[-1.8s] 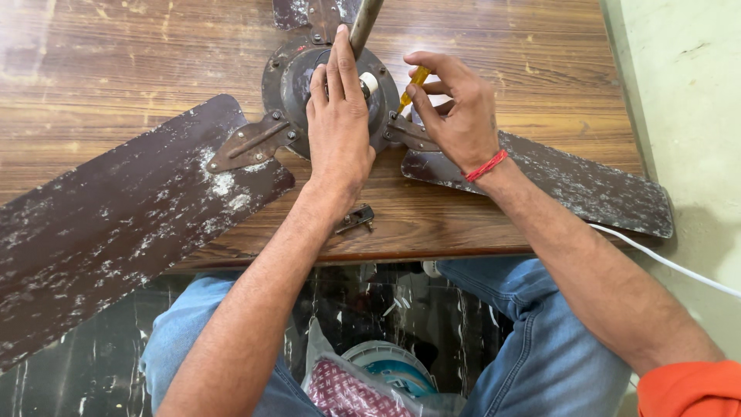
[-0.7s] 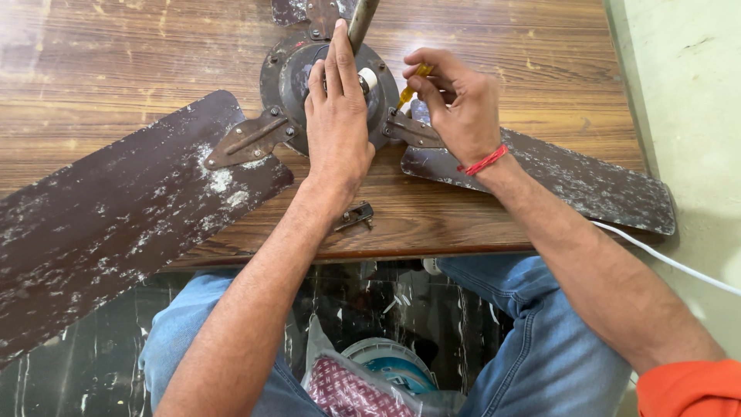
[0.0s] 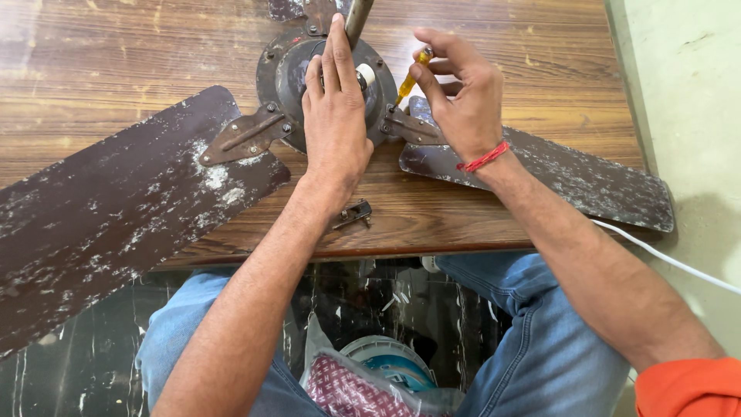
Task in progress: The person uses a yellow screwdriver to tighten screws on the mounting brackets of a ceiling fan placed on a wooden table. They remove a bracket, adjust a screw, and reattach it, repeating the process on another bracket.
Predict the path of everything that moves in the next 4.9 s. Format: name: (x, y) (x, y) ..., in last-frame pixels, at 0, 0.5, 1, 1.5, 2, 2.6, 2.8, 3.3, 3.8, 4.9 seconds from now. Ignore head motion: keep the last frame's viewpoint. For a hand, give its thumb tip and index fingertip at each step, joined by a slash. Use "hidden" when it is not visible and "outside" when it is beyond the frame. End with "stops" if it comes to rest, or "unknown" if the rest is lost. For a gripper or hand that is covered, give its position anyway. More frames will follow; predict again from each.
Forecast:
right hand: (413, 68)/(415, 36) (412, 73)/(418, 40) (412, 73)/(416, 39) (410, 75)/(416, 43) (415, 68)/(419, 45) (425, 57)/(425, 46) (422, 57)/(425, 48) (428, 55)/(427, 44) stops

